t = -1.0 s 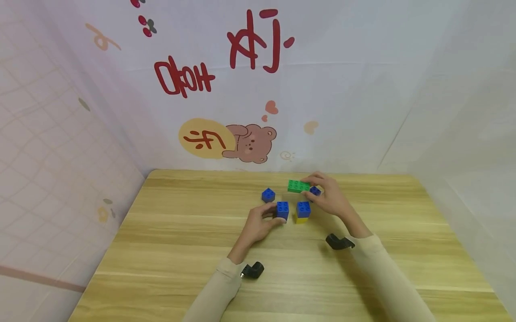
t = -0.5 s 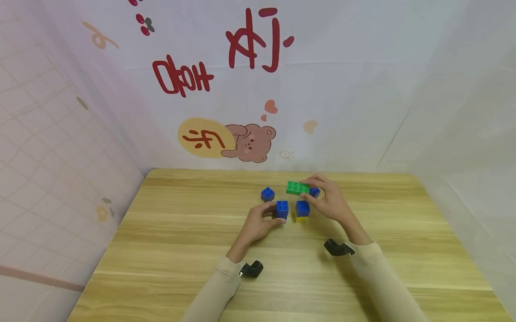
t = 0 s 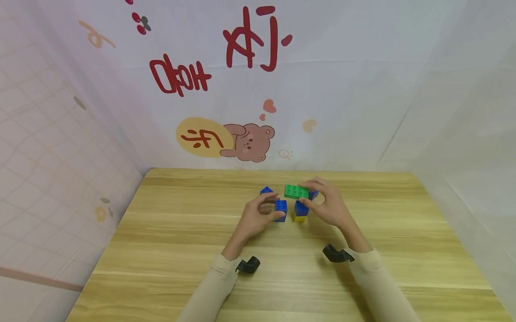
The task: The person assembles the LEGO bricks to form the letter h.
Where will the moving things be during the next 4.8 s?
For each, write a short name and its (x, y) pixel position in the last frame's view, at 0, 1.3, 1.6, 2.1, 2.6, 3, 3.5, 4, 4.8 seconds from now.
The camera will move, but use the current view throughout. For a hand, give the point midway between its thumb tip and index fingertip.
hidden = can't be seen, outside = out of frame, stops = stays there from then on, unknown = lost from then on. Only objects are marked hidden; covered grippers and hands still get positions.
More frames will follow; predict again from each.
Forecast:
green LEGO brick: (296, 192) (289, 202) stops
right hand: (299, 194) (294, 205) (294, 207) stops

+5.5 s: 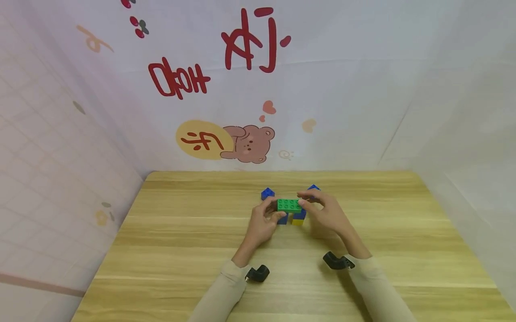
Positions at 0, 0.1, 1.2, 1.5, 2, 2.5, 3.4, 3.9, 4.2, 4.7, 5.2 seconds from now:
small blue LEGO brick: (314, 188) (314, 188) (314, 191) (314, 191) (316, 191) (316, 193) (314, 192) (310, 190) (307, 189) (298, 192) (289, 195)
right hand: (299, 200) (300, 198) (312, 188) (309, 189) (311, 191) (310, 194) (308, 193) (304, 190) (301, 190) (291, 193) (282, 196)

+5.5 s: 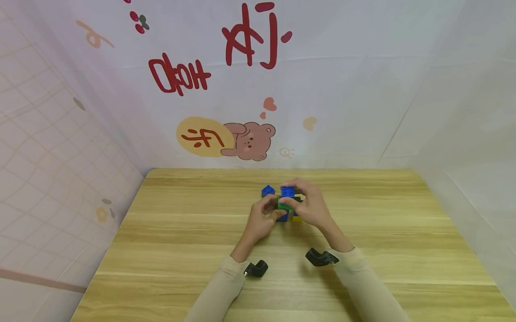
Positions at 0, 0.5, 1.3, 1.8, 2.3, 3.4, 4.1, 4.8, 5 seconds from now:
green LEGO brick: (285, 206) (295, 200) stops
left hand: (286, 207) (285, 207) (285, 207) (286, 207) (286, 206) (267, 191) (269, 195) stops
right hand: (279, 195) (276, 197) (277, 198) (281, 199) (287, 201) stops

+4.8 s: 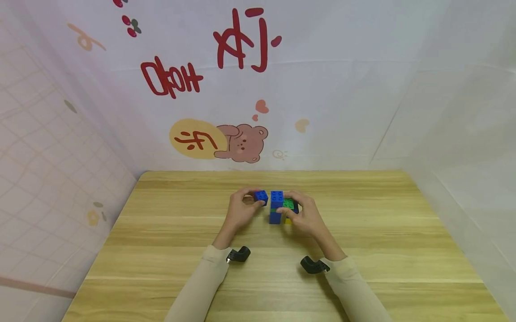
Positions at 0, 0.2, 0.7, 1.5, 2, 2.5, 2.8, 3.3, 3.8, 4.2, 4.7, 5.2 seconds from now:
small blue LEGO brick: (261, 197) (260, 195) (260, 190) (265, 184) (273, 185) (276, 187) stops
left hand: (263, 198) (262, 196) (262, 190) (268, 184) (275, 186) (279, 187) stops

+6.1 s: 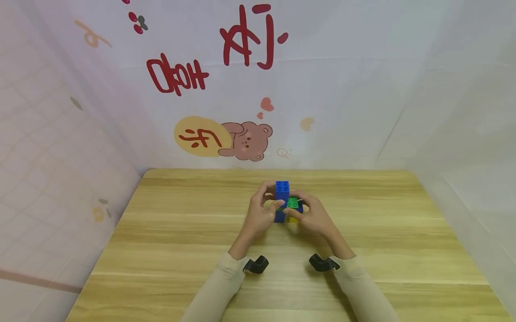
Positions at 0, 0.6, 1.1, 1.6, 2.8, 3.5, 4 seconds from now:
small blue LEGO brick: (284, 202) (283, 200) (282, 200) (280, 202) (278, 195) stops
small blue LEGO brick: (282, 189) (283, 188) (282, 188) (280, 188) (278, 179) stops
left hand: (283, 194) (282, 199) (281, 204) (278, 208) (276, 203) stops
right hand: (284, 204) (295, 205) (297, 206) (295, 208) stops

